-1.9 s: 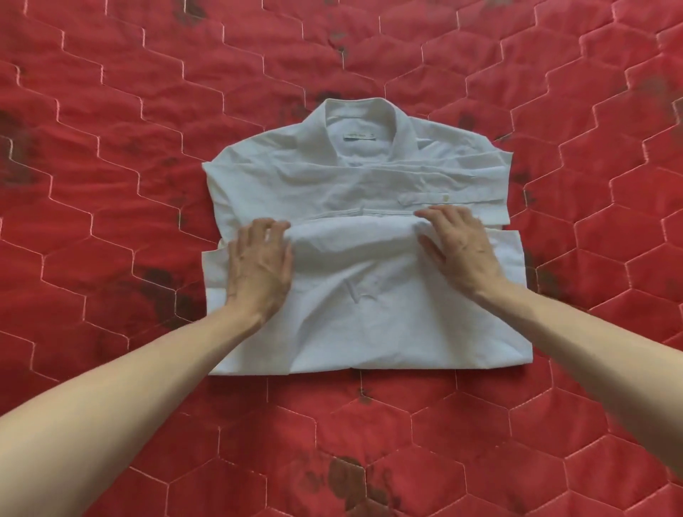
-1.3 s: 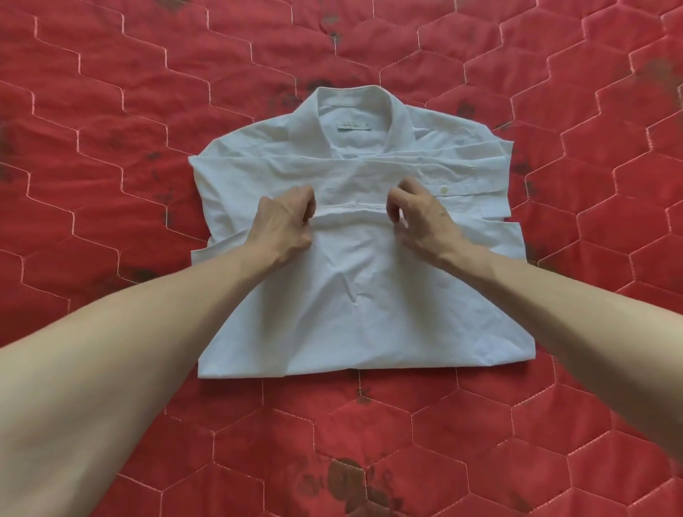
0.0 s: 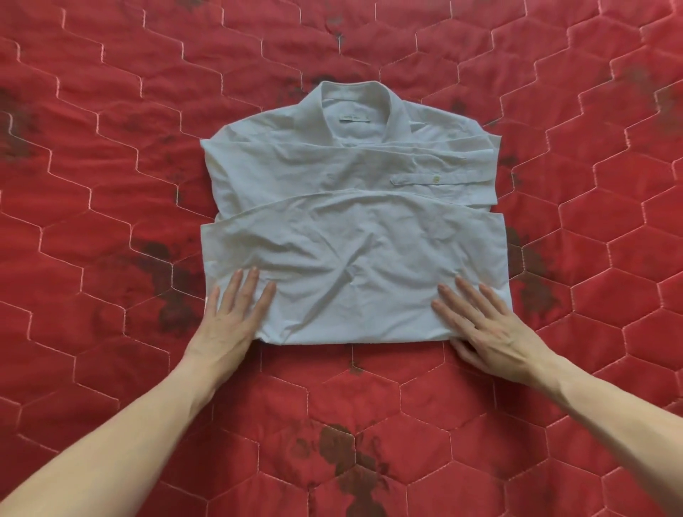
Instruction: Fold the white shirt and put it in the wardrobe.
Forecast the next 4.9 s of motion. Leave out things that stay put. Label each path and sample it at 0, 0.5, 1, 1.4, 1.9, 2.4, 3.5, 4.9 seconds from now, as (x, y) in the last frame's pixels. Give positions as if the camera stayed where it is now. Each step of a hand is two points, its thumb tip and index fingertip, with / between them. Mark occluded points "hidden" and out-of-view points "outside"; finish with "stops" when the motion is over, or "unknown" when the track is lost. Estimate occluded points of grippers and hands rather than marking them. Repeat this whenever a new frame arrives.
white collared shirt: (354, 222) (352, 228) (349, 234) (350, 233) (346, 270) (342, 303) (351, 250) (352, 250)
left hand: (227, 330)/(266, 280) (212, 344)/(251, 289) (216, 361)/(250, 298) (212, 358)/(248, 300) (194, 388)/(232, 332) (159, 389)/(198, 398) (193, 187)/(198, 196) (315, 225)/(309, 192)
right hand: (453, 334)/(440, 297) (496, 323)/(450, 293) (454, 352)/(449, 295) (470, 325)/(451, 299) (508, 384)/(473, 343) (558, 382)/(545, 382) (485, 182)/(492, 172) (354, 225)/(355, 195)

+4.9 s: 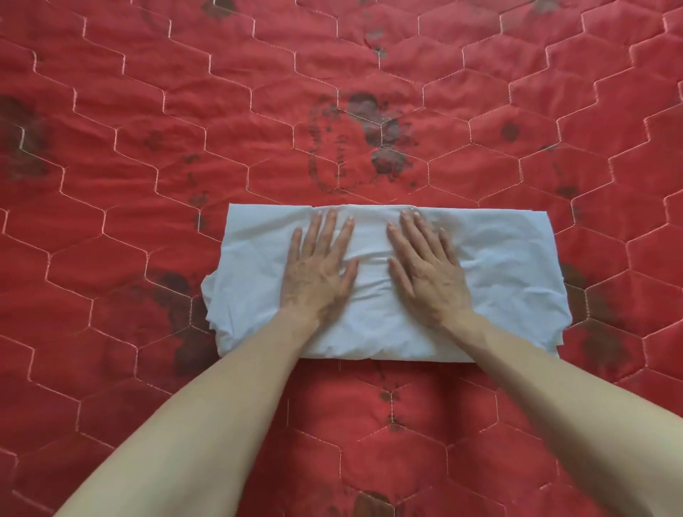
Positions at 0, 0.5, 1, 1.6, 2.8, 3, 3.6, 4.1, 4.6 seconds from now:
white collared shirt: (384, 282) (384, 282) (381, 286) (330, 284) (267, 287) (269, 284) (267, 289) stops
left hand: (350, 259)/(343, 221) (289, 277)/(260, 243) (427, 343)/(430, 298) (322, 273)/(339, 288) (211, 295)/(217, 292) (192, 288)/(204, 286) (218, 307)/(195, 261) (232, 309)/(220, 267) (228, 301)/(182, 280)
right hand: (395, 260)/(395, 226) (526, 284)/(551, 254) (513, 299)/(535, 292) (402, 260)/(408, 262) (267, 287)/(270, 269) (306, 298)/(325, 259) (289, 259)/(303, 217) (297, 289)/(314, 249) (323, 282)/(362, 247)

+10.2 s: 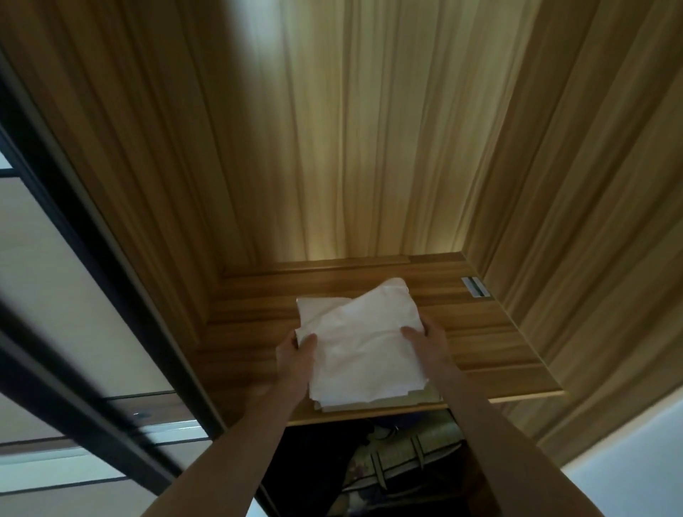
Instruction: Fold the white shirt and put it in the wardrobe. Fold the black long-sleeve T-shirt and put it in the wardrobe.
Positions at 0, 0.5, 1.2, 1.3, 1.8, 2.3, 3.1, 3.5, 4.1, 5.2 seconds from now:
left hand: (313, 335)/(312, 329) (319, 342)/(312, 331) (345, 366)/(327, 342) (336, 369)/(317, 349) outside/(93, 508) unknown
right hand: (404, 326)/(407, 315) (418, 331)/(421, 324) (387, 356)/(396, 330) (384, 357)/(395, 331) (201, 499)/(231, 421) unknown

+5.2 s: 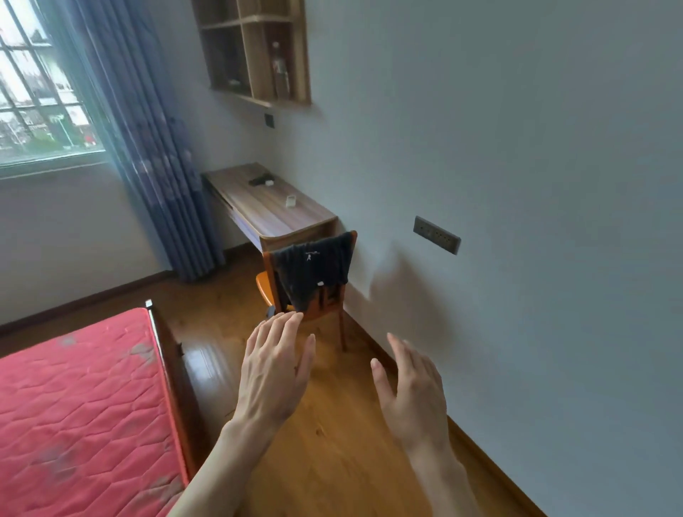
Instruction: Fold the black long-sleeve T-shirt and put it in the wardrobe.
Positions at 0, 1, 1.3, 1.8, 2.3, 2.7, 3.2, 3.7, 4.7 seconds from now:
black long-sleeve T-shirt: (312, 269) (312, 269) (312, 269) (313, 268) (314, 260) (300, 231) (284, 195) (220, 171) outside
left hand: (309, 337)/(301, 321) (301, 266)/(296, 265) (301, 267)/(292, 267) (296, 271)/(290, 276) (287, 249)/(289, 253) (288, 194)/(283, 199) (262, 160)/(256, 149) (173, 118)/(178, 122) outside
right hand: (376, 359)/(387, 333) (341, 250)/(346, 244) (341, 263)/(348, 267) (333, 266)/(333, 269) (321, 258)/(318, 260) (297, 205)/(295, 193) (268, 152)/(265, 151) (180, 118)/(173, 109) outside

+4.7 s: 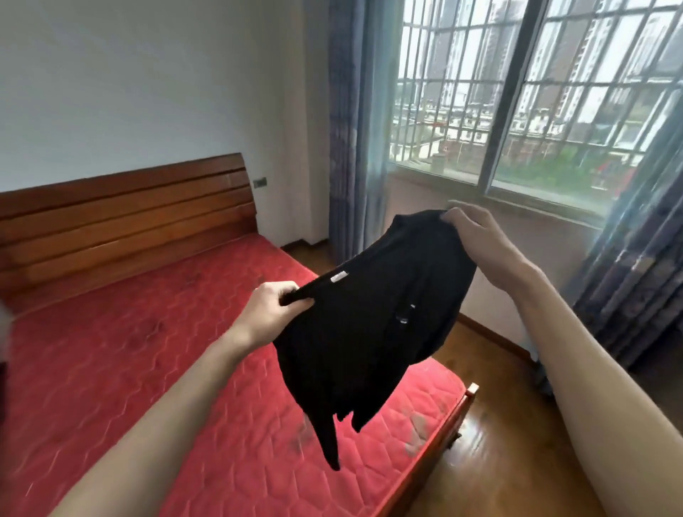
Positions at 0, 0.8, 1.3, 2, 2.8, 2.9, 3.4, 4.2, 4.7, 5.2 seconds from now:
black long-sleeve T-shirt: (368, 320) (257, 285) (220, 285) (237, 345) (240, 420) (236, 420) (245, 442) (249, 449) (259, 427) (264, 416)
left hand: (312, 299)/(305, 311) (127, 258)/(128, 254) (109, 285)/(113, 293) (147, 341)/(142, 353) (159, 407)/(164, 415) (158, 400)/(165, 399) (221, 458)/(214, 452) (281, 424)/(270, 419) (302, 400)/(292, 394) (314, 391)/(304, 382)
right hand: (440, 212)/(441, 234) (283, 193)/(285, 192) (277, 226)/(287, 223) (283, 269)/(288, 267) (264, 345)/(267, 350) (253, 342)/(252, 344) (269, 419)/(268, 404) (330, 395)/(334, 386) (346, 354)/(349, 356) (367, 356)/(370, 361)

